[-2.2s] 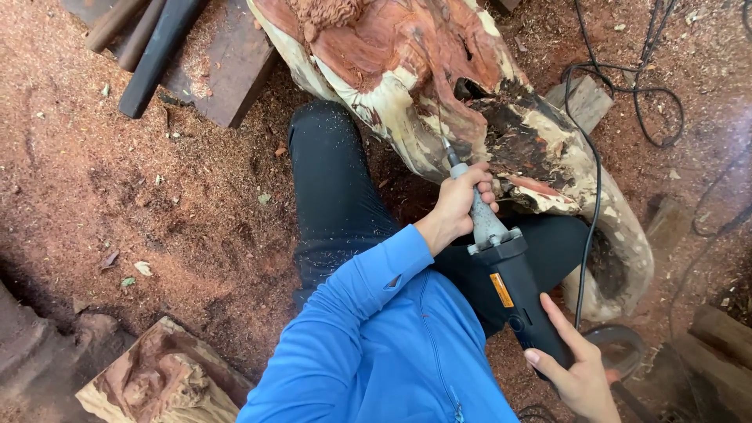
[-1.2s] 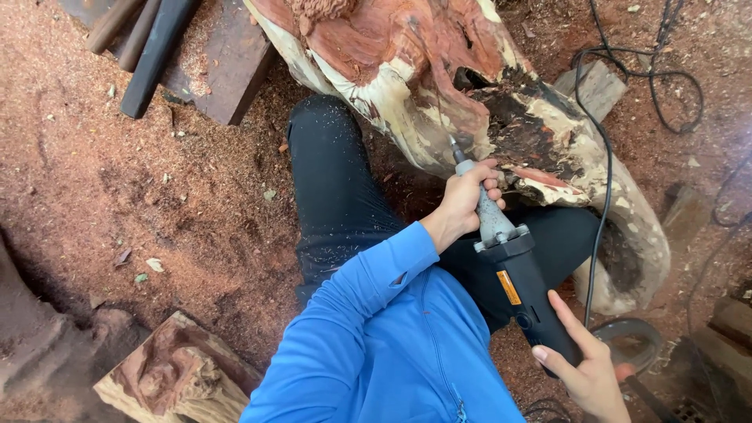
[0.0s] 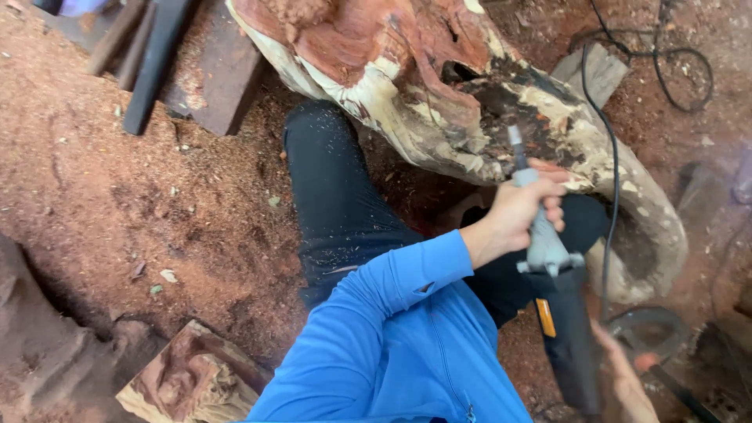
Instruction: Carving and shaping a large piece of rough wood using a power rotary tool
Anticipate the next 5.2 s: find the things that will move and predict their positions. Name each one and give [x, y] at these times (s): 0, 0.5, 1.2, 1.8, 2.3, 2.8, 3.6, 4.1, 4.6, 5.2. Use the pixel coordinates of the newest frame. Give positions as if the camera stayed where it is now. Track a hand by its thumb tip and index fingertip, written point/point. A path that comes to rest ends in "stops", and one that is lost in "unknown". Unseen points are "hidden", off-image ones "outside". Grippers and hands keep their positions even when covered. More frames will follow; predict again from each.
black and grey rotary grinder: [551, 270] [514, 288] [489, 256] [489, 254] [493, 254] [495, 262] [481, 253] [485, 257] stops
left hand: [559, 190]/[565, 176] [535, 215]/[548, 201] [481, 182]/[486, 167] [483, 179]/[489, 169] [486, 180]/[493, 172] [497, 181]/[497, 180] [476, 181]/[483, 174] [482, 185]/[489, 180] stops
right hand: [622, 375]/[584, 324] [561, 353]/[553, 313] [511, 327]/[517, 271] [511, 319]/[511, 265] [516, 320]/[515, 264] [508, 326]/[512, 278] [493, 311]/[493, 271] stops

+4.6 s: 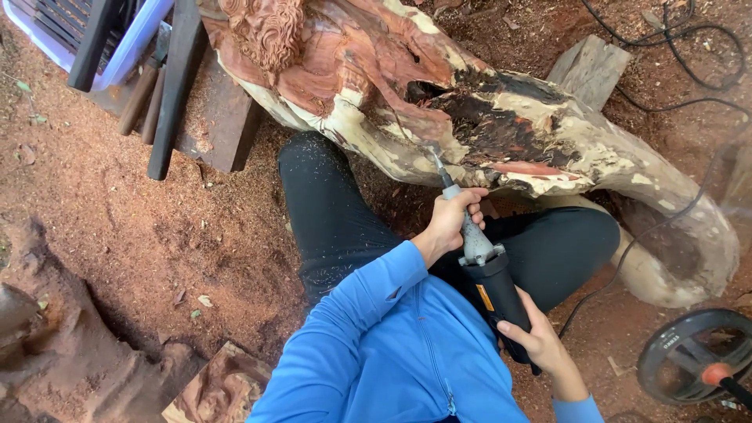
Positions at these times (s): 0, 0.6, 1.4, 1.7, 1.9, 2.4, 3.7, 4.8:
black and grey rotary grinder: [486, 268] [486, 268] [485, 269] [484, 267] [485, 266] [517, 284] [516, 252] [516, 252]
left hand: [476, 197]/[485, 191] [477, 199]/[485, 192] [477, 200]/[485, 193] [476, 199]/[483, 194] [476, 199]/[484, 193] [515, 217]/[516, 217] [490, 189]/[492, 185] [492, 192]/[494, 190]
right hand: [501, 326]/[502, 286] [501, 327]/[503, 286] [502, 329]/[503, 288] [503, 328]/[501, 288] [502, 328]/[501, 287] [530, 361]/[538, 312] [535, 324]/[545, 267] [539, 327]/[545, 266]

